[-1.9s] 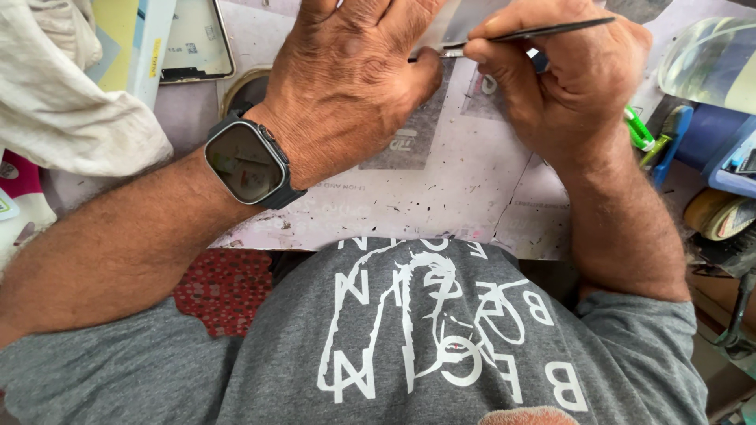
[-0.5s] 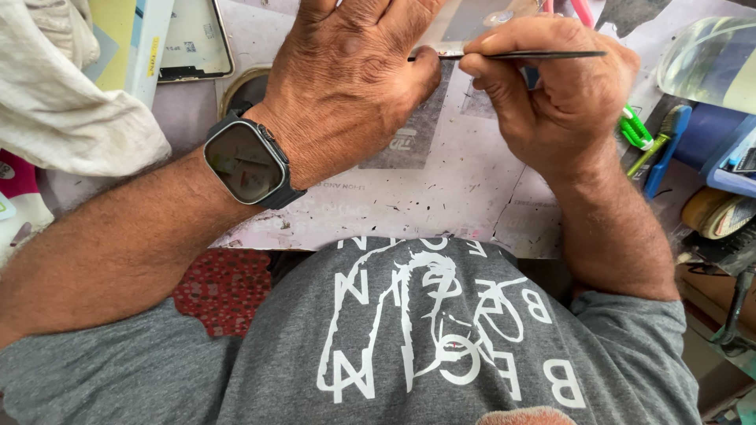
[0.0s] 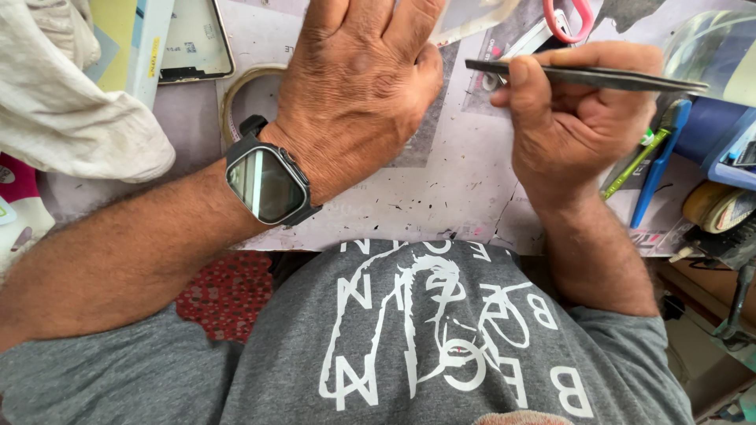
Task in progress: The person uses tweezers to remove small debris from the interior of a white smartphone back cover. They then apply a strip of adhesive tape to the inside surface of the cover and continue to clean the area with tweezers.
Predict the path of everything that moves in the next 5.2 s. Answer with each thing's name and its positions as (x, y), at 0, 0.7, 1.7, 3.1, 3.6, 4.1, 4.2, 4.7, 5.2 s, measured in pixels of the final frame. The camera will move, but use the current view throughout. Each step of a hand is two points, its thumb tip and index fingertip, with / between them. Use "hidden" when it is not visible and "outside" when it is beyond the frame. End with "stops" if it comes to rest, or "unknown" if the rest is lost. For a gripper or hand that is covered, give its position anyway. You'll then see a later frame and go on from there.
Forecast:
metal tweezers: (585, 77) (537, 69) (554, 64) (539, 63) (500, 198) (509, 209) stops
white phone back cover: (463, 17) (460, 18) (467, 22) (457, 23) (457, 33) (430, 36) (422, 26) (414, 26) (419, 18)
pink-handled scissors: (567, 14) (567, 14) (567, 14) (567, 14) (567, 14) (558, 20) (564, 12) (637, 127) (490, 109)
left hand: (392, 70)/(398, 58) (396, 73)/(401, 58) (397, 78)/(405, 58) (406, 75)/(406, 61) (391, 66)/(419, 62) (402, 49)/outside (395, 46)/outside (408, 31)/outside (418, 38)/(435, 19)
right hand: (519, 65)/(558, 54) (487, 58)/(526, 51) (486, 56)/(525, 46) (480, 55)/(505, 47) (487, 205)/(483, 170) (565, 9)/outside (572, 12)/outside (598, 102)/(628, 64) (443, 153)/(504, 110)

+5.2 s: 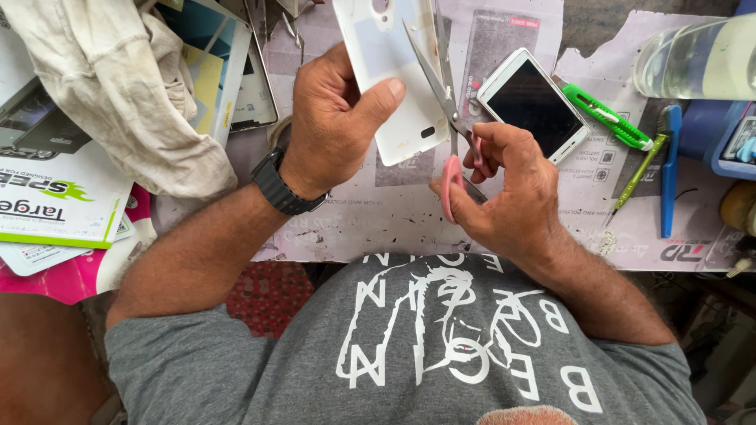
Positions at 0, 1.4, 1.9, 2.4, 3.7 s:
white phone back cover: (393, 73) (396, 77) (400, 76) (406, 84) (413, 100)
pink-handled scissors: (455, 125) (461, 118) (568, 37) (570, 29) (570, 29)
left hand: (394, 86)/(405, 71) (398, 92)/(411, 75) (399, 91)/(414, 72) (406, 100)/(417, 75) (412, 113)/(425, 90)
right hand: (442, 170)/(480, 127) (446, 157)/(474, 137) (545, 65)/(578, 38) (519, 57)/(521, 46) (465, 120)/(459, 110)

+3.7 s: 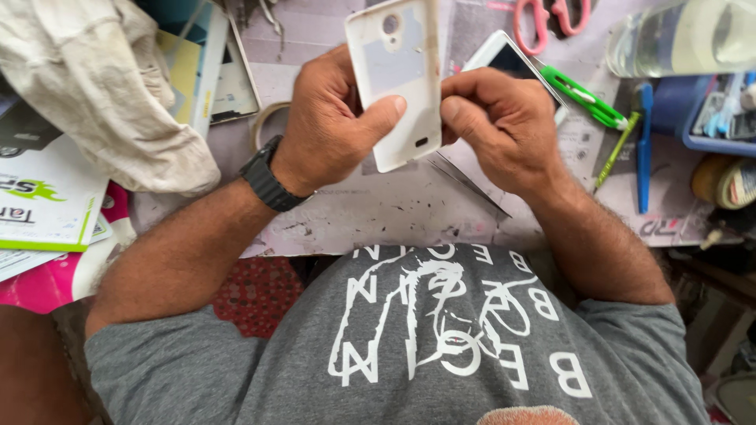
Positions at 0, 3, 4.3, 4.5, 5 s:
white phone back cover: (396, 83) (415, 133) (466, 150) (458, 145) (457, 144)
left hand: (395, 97)/(408, 72) (403, 93)/(395, 99) (456, 102)/(453, 122) (447, 96)/(447, 115) (443, 104)/(442, 118)
right hand: (450, 103)/(444, 92) (448, 104)/(455, 103) (516, 108)/(523, 103) (511, 113)/(516, 115) (511, 113)/(517, 114)

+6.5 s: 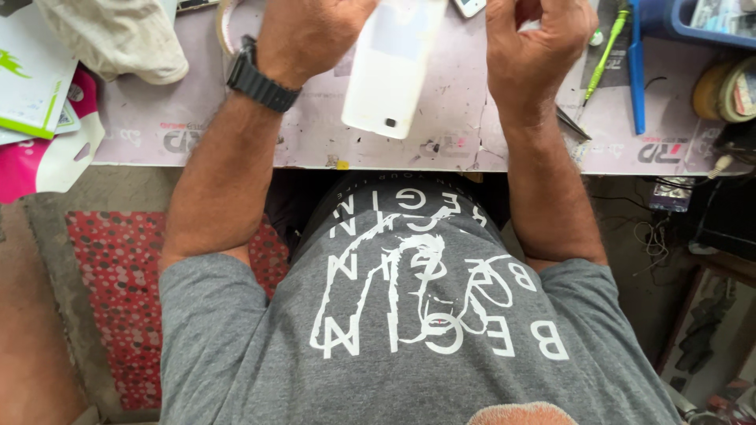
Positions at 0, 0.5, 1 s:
white phone back cover: (393, 61) (368, 69) (368, 69)
white smartphone: (470, 6) (455, 5) (440, 4)

